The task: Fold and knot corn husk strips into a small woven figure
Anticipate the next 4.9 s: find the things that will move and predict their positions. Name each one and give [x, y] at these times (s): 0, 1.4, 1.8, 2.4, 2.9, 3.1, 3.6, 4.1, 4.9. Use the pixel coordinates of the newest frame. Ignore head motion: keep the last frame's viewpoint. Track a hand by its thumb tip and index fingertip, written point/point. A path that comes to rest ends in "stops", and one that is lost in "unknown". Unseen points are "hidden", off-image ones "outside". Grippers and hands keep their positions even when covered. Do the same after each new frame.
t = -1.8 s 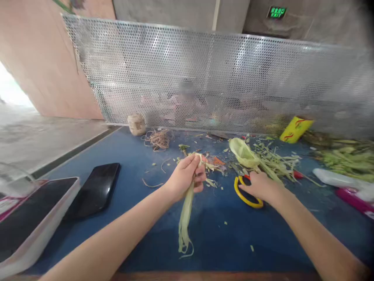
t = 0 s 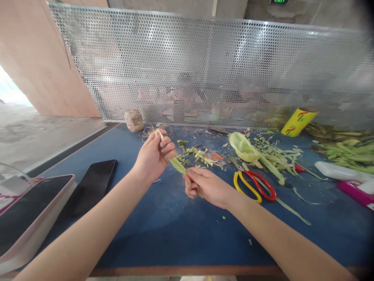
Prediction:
pale green corn husk strip bundle: [177, 165] [154, 168] [166, 170] [167, 161] [168, 155] [168, 163] [171, 176] [167, 161] [181, 154]
short piece of brown twine: [157, 181] [183, 148] [182, 156] [194, 149] [203, 140] [192, 149] [184, 155] [189, 151] [206, 141]
left hand: [161, 132]/[164, 134] [140, 127]/[143, 131] [147, 133]/[148, 137] [143, 140]/[142, 139] [146, 145]/[148, 143] [147, 143]/[145, 145] [159, 137]/[160, 141] [147, 138]/[149, 137] [189, 160]/[193, 170]
right hand: [185, 170]/[189, 184] [190, 153]/[188, 163] [168, 182]/[184, 178] [181, 167]/[191, 172] [188, 161]/[200, 165] [185, 170]/[197, 172] [176, 174]/[181, 182] [177, 173]/[190, 172] [188, 159]/[200, 162]

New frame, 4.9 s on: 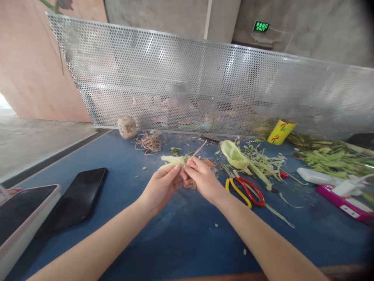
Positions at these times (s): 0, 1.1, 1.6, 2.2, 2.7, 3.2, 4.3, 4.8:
pale green corn husk strip bundle: [175, 162] [172, 154] [172, 153] [172, 157] [170, 159] [169, 157] [165, 155] [169, 157]
short piece of brown twine: [199, 150] [193, 163] [187, 168] [185, 167] hidden hidden [185, 164] [187, 165]
left hand: [183, 167]/[186, 178] [183, 170]/[186, 165] [182, 172]/[184, 172] [182, 165]/[182, 167] [183, 167]/[184, 168] [183, 167]/[184, 169] [178, 162]/[180, 162] [181, 165]/[183, 165]
right hand: [182, 166]/[193, 170] [196, 162]/[195, 168] [190, 171]/[193, 179] [186, 176]/[189, 171] [178, 185]/[171, 187] [183, 184]/[175, 190] [194, 166]/[199, 168] [193, 164]/[196, 166]

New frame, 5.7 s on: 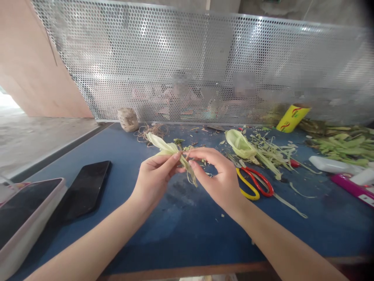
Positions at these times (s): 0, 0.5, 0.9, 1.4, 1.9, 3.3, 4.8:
pale green corn husk strip bundle: [169, 149] [176, 155] [177, 156] [174, 156] [173, 157] [178, 162] [176, 164]
short piece of brown twine: [185, 155] [187, 161] hidden hidden hidden [193, 170] hidden
left hand: [185, 156]/[186, 158] [190, 162]/[191, 162] [189, 165]/[191, 166] [192, 166]/[190, 170] [192, 165]/[191, 170] [193, 168]/[195, 169] [191, 171]/[191, 172]
right hand: [195, 163]/[186, 158] [190, 167]/[188, 166] [192, 172]/[179, 170] [183, 177]/[178, 170] [188, 173]/[179, 170] [195, 173]/[194, 175] [188, 172]/[180, 170]

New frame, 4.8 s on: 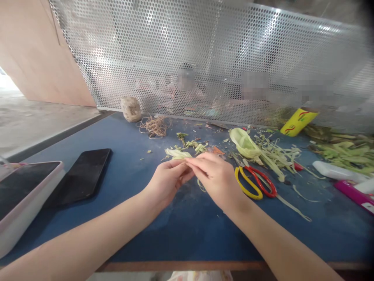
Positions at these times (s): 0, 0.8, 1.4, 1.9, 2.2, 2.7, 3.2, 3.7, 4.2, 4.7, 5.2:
pale green corn husk strip bundle: [180, 155] [183, 156] [188, 158] [186, 156] [185, 155] [183, 151] [183, 155] [184, 154] [184, 154] [185, 157] [186, 158]
right hand: [192, 164]/[184, 162] [197, 161]/[190, 164] [205, 172]/[203, 175] [206, 171]/[203, 177] [209, 168]/[207, 173] [207, 169]/[204, 175] [208, 168]/[205, 176] [209, 166]/[206, 172] [208, 161]/[201, 160] [208, 165]/[203, 170] [208, 166]/[204, 167]

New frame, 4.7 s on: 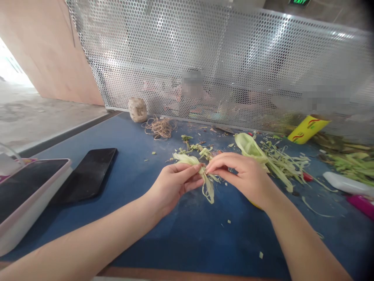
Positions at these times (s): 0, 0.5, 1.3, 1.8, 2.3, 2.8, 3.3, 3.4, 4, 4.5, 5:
pale green corn husk strip bundle: [191, 161] [192, 162] [191, 158] [195, 162] [197, 162] [192, 158] [187, 155] [188, 156] [192, 160] [189, 156] [184, 153]
short piece of brown twine: [203, 169] [205, 169] [206, 167] [210, 167] [209, 168] [206, 167] [209, 165] [208, 164] [208, 167] [205, 164] [204, 160]
left hand: [205, 167]/[206, 168] [207, 169]/[207, 173] [207, 169]/[208, 175] [210, 173]/[211, 178] [210, 174]/[207, 180] [206, 174]/[208, 173] [207, 170]/[208, 171] [206, 168]/[207, 173] [207, 169]/[208, 176] [203, 164]/[201, 173] [201, 162]/[202, 164]
right hand: [215, 170]/[209, 176] [215, 172]/[210, 172] [212, 166]/[218, 161] [215, 163]/[221, 162] [213, 164]/[216, 148] [218, 168]/[207, 156] [220, 167]/[214, 155] [218, 168]/[213, 158] [217, 169]/[221, 164] [218, 167]/[222, 164] [210, 166]/[208, 158]

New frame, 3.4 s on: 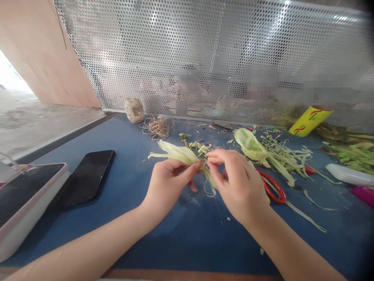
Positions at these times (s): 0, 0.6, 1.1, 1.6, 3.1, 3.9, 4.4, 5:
pale green corn husk strip bundle: [183, 155] [187, 159] [183, 155] [179, 152] [196, 175] [202, 175] [203, 168] [199, 167]
short piece of brown twine: [204, 162] [204, 165] [201, 163] [200, 159] [201, 177] [203, 174] [203, 167] [201, 166]
left hand: [202, 167]/[203, 171] [203, 168]/[204, 174] [199, 163]/[197, 172] [196, 161]/[197, 163] [197, 170]/[205, 158] [196, 172]/[194, 178] [195, 169]/[193, 173] [191, 167]/[190, 170]
right hand: [215, 166]/[208, 156] [213, 167]/[216, 162] [214, 165]/[217, 162] [206, 164]/[204, 156] [201, 182]/[210, 183] [203, 178]/[208, 179] [206, 161]/[207, 165] [209, 158]/[217, 163]

